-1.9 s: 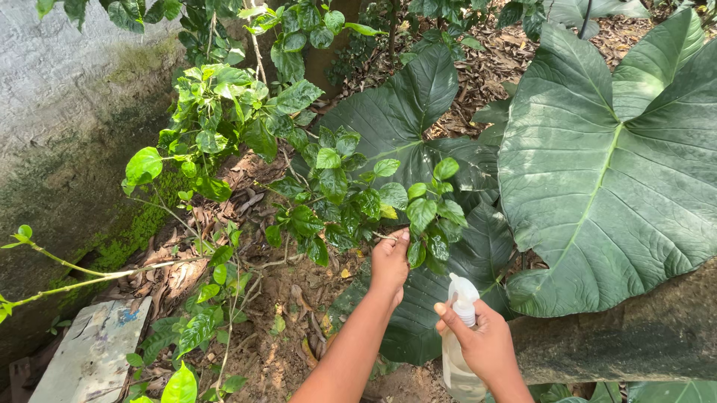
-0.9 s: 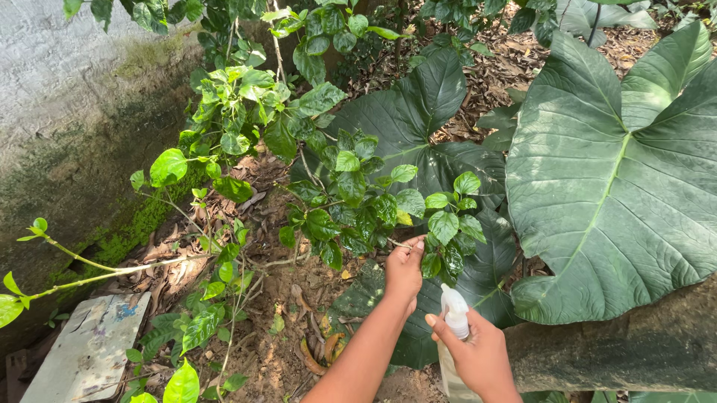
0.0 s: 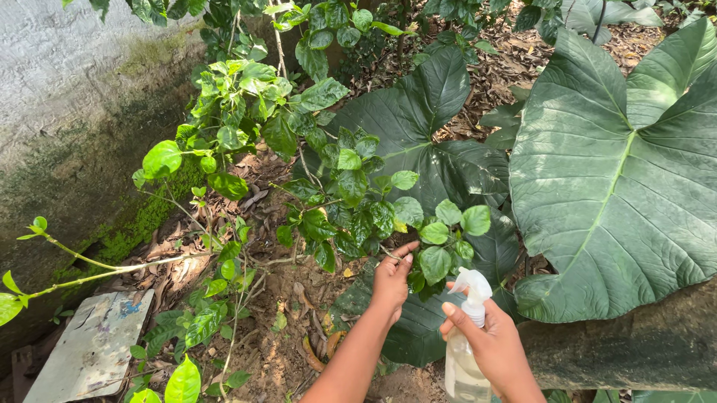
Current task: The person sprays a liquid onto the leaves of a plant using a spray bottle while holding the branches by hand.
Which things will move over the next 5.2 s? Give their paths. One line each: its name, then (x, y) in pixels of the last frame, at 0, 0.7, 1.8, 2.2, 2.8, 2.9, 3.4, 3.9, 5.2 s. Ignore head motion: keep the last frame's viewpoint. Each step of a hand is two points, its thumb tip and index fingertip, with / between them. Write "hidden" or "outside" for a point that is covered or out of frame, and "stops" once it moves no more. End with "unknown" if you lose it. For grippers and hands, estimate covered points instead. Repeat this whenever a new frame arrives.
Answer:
clear spray bottle with white trigger: (467, 343) (464, 346) (459, 346) (462, 347) (455, 341) (456, 341) (459, 354) (456, 358) (463, 350)
leafy shrub branch: (440, 241) (437, 243) (427, 247) (429, 248) (426, 249) (427, 250) stops
right hand: (448, 307)/(448, 291) (442, 311)/(444, 295) (434, 310)/(441, 291) (437, 312)/(444, 297) (430, 315)/(445, 283) (430, 318)/(446, 283) (429, 323)/(437, 317) (421, 333)/(430, 323) (432, 323)/(440, 308)

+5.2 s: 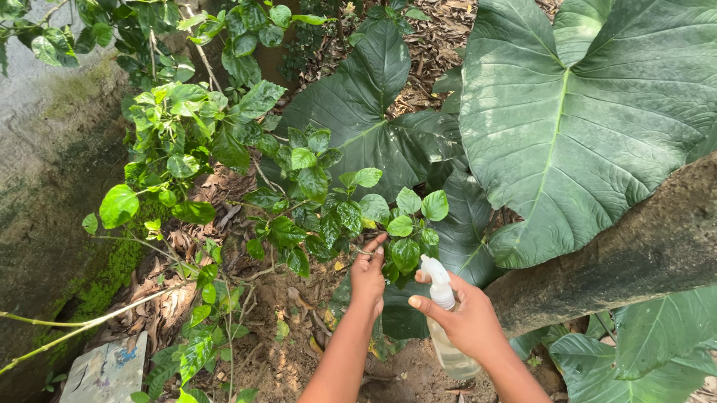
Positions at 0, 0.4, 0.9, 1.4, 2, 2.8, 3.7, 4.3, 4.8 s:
leafy shrub branch: (407, 231) (407, 231) (408, 233) (408, 234) (394, 231) (382, 238) (367, 234) (368, 235) (366, 255)
left hand: (382, 249)/(386, 235) (383, 249)/(386, 235) (382, 251)/(386, 237) (382, 250)/(387, 237) (372, 251)/(376, 239) (362, 254)/(365, 241) (357, 253)/(358, 238) (357, 256)/(358, 241) (344, 268)/(348, 255)
right hand: (415, 302)/(422, 285) (411, 302)/(419, 271) (418, 289)/(425, 274) (416, 293)/(421, 276) (422, 299)/(429, 282) (415, 309)/(428, 291) (414, 315)/(428, 300) (413, 322)/(421, 299) (418, 318)/(421, 287)

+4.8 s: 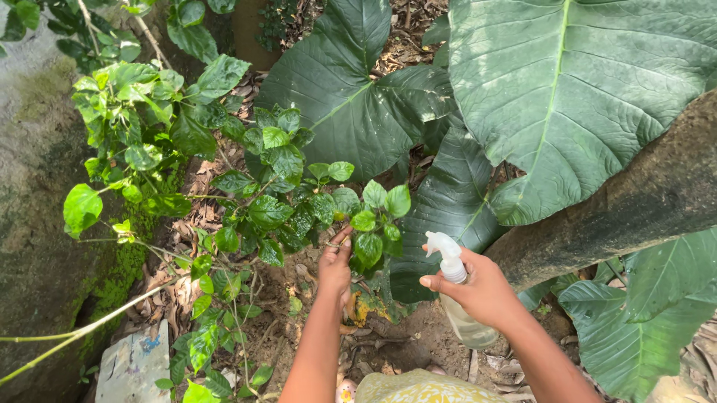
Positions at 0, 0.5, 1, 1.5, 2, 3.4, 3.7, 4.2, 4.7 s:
clear spray bottle with white trigger: (462, 291) (462, 294) (460, 293) (457, 293) (458, 292) (440, 283) (436, 283) (429, 281) (429, 287)
leafy shrub branch: (371, 224) (365, 231) (364, 238) (369, 241) (370, 246) stops
left hand: (350, 240)/(352, 226) (338, 243)/(340, 230) (335, 249)/(337, 236) (338, 250)/(341, 238) (341, 254)/(345, 240) stops
right hand: (424, 284)/(425, 252) (423, 284)/(435, 277) (420, 282)/(431, 270) (417, 286)/(427, 262) (417, 282)/(427, 265) (403, 268)/(409, 252) (397, 269)/(409, 258) (389, 269)/(399, 249) (392, 272)/(408, 255)

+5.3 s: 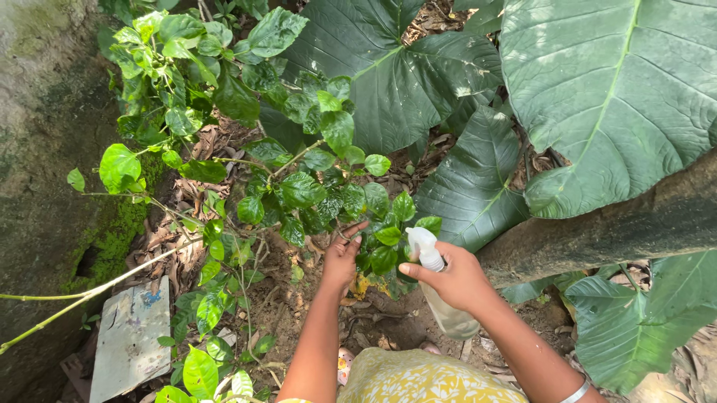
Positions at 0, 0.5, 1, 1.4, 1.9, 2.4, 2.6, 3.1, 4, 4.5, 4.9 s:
clear spray bottle with white trigger: (441, 285) (440, 270) (434, 260) (440, 255) (446, 234) (439, 226) (442, 231) (449, 238) (457, 222) (465, 220) (448, 204)
leafy shrub branch: (390, 237) (390, 241) (387, 245) (384, 258) (358, 268) (337, 294) (331, 315) (336, 313) (335, 309) (331, 311) (325, 318)
left hand: (360, 238)/(367, 224) (361, 239)/(367, 226) (359, 241)/(366, 228) (358, 251)/(366, 238) (334, 264)/(343, 250) (305, 288)/(292, 268) (302, 295)/(298, 273) (299, 292)/(298, 269) (297, 288)/(294, 263) (292, 292)/(289, 268) (287, 295)/(283, 273)
right hand: (404, 270)/(419, 259) (409, 251)/(410, 234) (397, 240)/(402, 239) (400, 239)/(407, 237) (406, 227)/(399, 215) (401, 231)/(390, 219) (405, 237)/(391, 225) (409, 248)/(396, 227) (415, 237)/(419, 212) (427, 236)/(420, 213) (405, 202)/(407, 197)

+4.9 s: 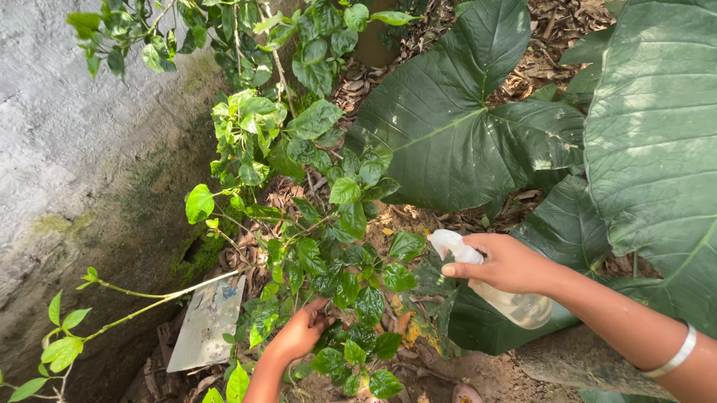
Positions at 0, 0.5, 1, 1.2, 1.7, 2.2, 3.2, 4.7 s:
clear spray bottle with white trigger: (493, 281) (478, 279) (474, 274) (475, 272) (478, 281) (486, 282) (451, 280) (453, 269)
leafy shrub branch: (355, 356) (351, 357) (347, 358) (347, 358) (344, 360) (340, 357) (369, 354) (389, 349)
left hand: (323, 324)/(325, 301) (324, 322)/(321, 303) (323, 322)/(319, 305) (321, 324)/(320, 306) (321, 322)/(322, 305) (315, 321)/(312, 302) (336, 316)/(338, 295) (355, 312)/(358, 290)
right hand: (445, 271)/(451, 262) (431, 280)/(434, 270) (432, 265)/(431, 262) (430, 257)/(433, 258) (433, 266)/(434, 267) (443, 261)/(443, 264) (401, 283)/(424, 273) (409, 260)/(429, 248)

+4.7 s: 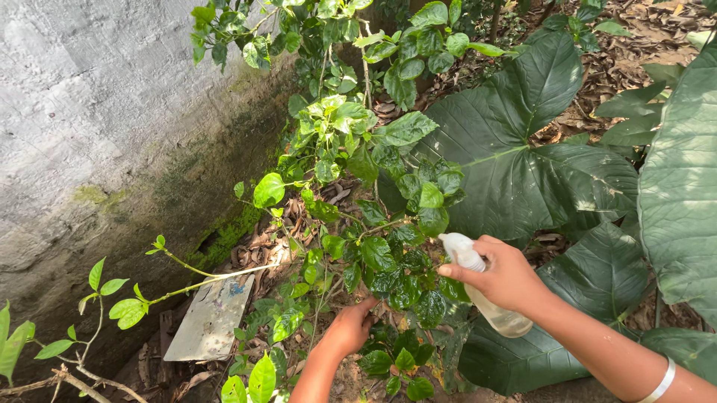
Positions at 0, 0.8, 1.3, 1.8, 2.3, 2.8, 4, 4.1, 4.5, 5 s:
clear spray bottle with white trigger: (485, 288) (489, 291) (496, 290) (498, 283) (501, 273) (543, 262) (527, 288) (522, 290) stops
leafy shrub branch: (401, 362) (416, 336) (429, 314) (440, 314) hidden hidden hidden hidden hidden hidden
leafy shrub branch: (429, 194) (429, 194) (429, 194) (429, 194) (425, 195) (453, 164) (462, 185) (464, 187) (465, 187) (471, 185)
left hand: (370, 320)/(375, 298) (385, 316)/(378, 292) (390, 314)/(386, 297) (380, 235)/(379, 230) (399, 184)/(395, 186) (438, 180)/(439, 176) stops
right hand: (444, 273)/(461, 264) (454, 272)/(457, 247) (465, 267)/(465, 245) (472, 268)/(469, 243) (477, 281)/(473, 253) (565, 274)/(511, 245) (502, 284)/(509, 254) (499, 288)/(509, 247) (494, 292)/(509, 245) (522, 278)/(509, 252)

